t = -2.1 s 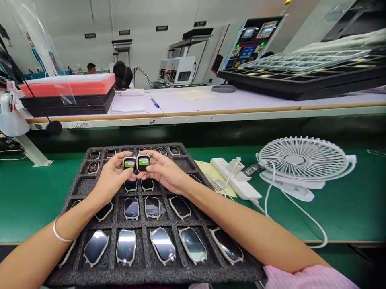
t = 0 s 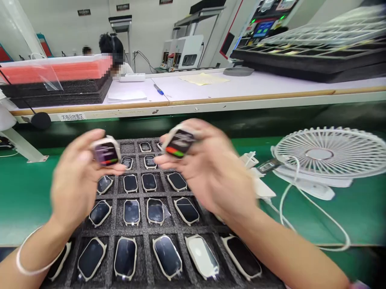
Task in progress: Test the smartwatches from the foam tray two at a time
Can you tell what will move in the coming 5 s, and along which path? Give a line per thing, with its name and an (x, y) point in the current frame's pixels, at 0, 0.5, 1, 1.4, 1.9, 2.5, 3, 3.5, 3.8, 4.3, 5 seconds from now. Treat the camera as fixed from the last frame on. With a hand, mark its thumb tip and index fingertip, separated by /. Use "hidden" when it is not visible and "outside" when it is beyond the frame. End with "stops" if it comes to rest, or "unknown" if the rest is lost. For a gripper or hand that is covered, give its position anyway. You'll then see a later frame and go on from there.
silver square smartwatch: (107, 153) (129, 168) (132, 169) (132, 170) (133, 172) (132, 170) stops
silver square smartwatch: (180, 143) (148, 164) stops
left hand: (99, 150)/(105, 135) (138, 175)/(131, 159) (136, 174)/(132, 160) (133, 177)/(133, 160) (136, 170)/(135, 161) (135, 176)/(133, 160) (137, 178)/(132, 158) (138, 177)/(133, 158) (138, 176)/(132, 158) (135, 177)/(133, 158) (137, 180)/(134, 158)
right hand: (185, 142)/(167, 141) (148, 173)/(144, 153) (148, 173)/(144, 157) (149, 174)/(144, 157) (145, 169)/(145, 159) (147, 170)/(144, 158) (148, 176)/(143, 157) (152, 178)/(144, 156) (152, 178)/(143, 157) (151, 179)/(144, 158) (150, 181)/(143, 157)

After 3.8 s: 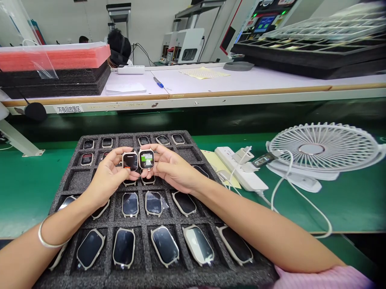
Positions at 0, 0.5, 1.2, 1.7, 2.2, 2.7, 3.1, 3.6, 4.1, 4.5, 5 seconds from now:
silver square smartwatch: (130, 161) (130, 161) (129, 161) (129, 162) (129, 163) (130, 164) (130, 164) (117, 154) (100, 142) (126, 159) (81, 160)
silver square smartwatch: (147, 159) (146, 159) (146, 159) (146, 159) (145, 160) (147, 162) (147, 161) (168, 148) (196, 130) (150, 158) (185, 139)
right hand: (151, 170)/(142, 150) (150, 172)/(142, 151) (148, 173)/(141, 150) (149, 171)/(142, 150) (148, 171)/(141, 151) (144, 162)/(141, 152) (145, 165)/(142, 152) (163, 158)/(157, 153) (168, 141)/(158, 139) (145, 162)/(144, 150) (181, 150)/(177, 133)

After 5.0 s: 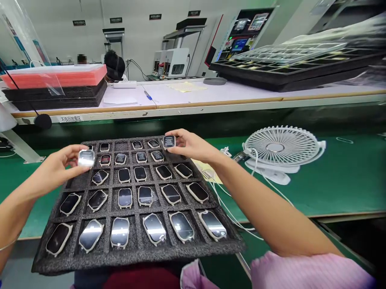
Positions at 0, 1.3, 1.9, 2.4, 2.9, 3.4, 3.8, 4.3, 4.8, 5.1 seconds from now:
silver square smartwatch: (86, 158) hidden (82, 178) stops
silver square smartwatch: (169, 141) (173, 155) stops
silver square smartwatch: (100, 177) (110, 150) (114, 160) stops
silver square smartwatch: (124, 175) (126, 172) (126, 161) stops
left hand: (92, 167)/(89, 150) (116, 157)/(115, 143) (121, 162)/(118, 152) stops
right hand: (167, 150)/(164, 137) (122, 178)/(123, 173) (128, 163)/(123, 160) (131, 164)/(123, 159) stops

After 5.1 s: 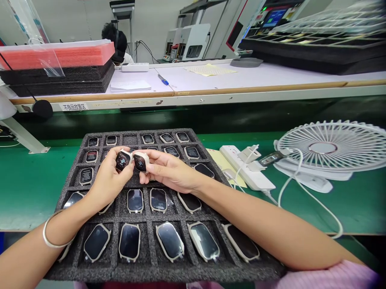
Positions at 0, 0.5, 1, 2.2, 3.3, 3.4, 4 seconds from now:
silver square smartwatch: (123, 160) (123, 160) (125, 155) (130, 160) stops
silver square smartwatch: (141, 161) (141, 161) (147, 152) (148, 159) stops
left hand: (134, 162)/(129, 150) (134, 162)/(129, 150) (129, 155)/(124, 143) (134, 163)/(131, 152) (132, 158)/(134, 153) (132, 161)/(134, 153) (134, 161)/(134, 154)
right hand: (145, 167)/(133, 158) (145, 166)/(132, 156) (150, 154)/(141, 143) (145, 162)/(142, 151) (146, 154)/(143, 151) (145, 158)/(143, 152) (148, 167)/(142, 153)

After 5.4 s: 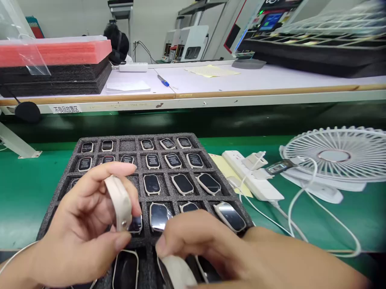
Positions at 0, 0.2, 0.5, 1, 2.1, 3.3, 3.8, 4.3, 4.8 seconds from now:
silver square smartwatch: (119, 202) (130, 195) (123, 171) (126, 172) (128, 170) hidden (107, 163) (127, 175) (133, 176)
silver square smartwatch: (178, 273) (161, 209) (150, 164) (150, 169) (150, 168) hidden (195, 151) (151, 171) (154, 172)
left hand: (139, 232)/(132, 171) (145, 211)/(142, 167) (139, 180)/(128, 157) (129, 167)/(128, 156) (135, 175)/(128, 156) unknown

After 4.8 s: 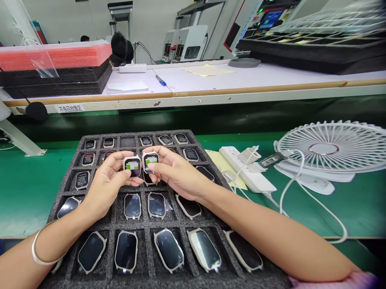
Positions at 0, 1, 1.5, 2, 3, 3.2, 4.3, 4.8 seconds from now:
silver square smartwatch: (132, 166) (123, 139) outside hidden (123, 156) (123, 160) (124, 159) hidden
silver square smartwatch: (151, 162) (150, 136) outside hidden (143, 154) (143, 158) (149, 159) hidden
left hand: (133, 169)/(131, 156) (127, 151)/(124, 124) (121, 21)/outside unknown
right hand: (145, 167)/(145, 154) (151, 125)/(143, 122) unknown

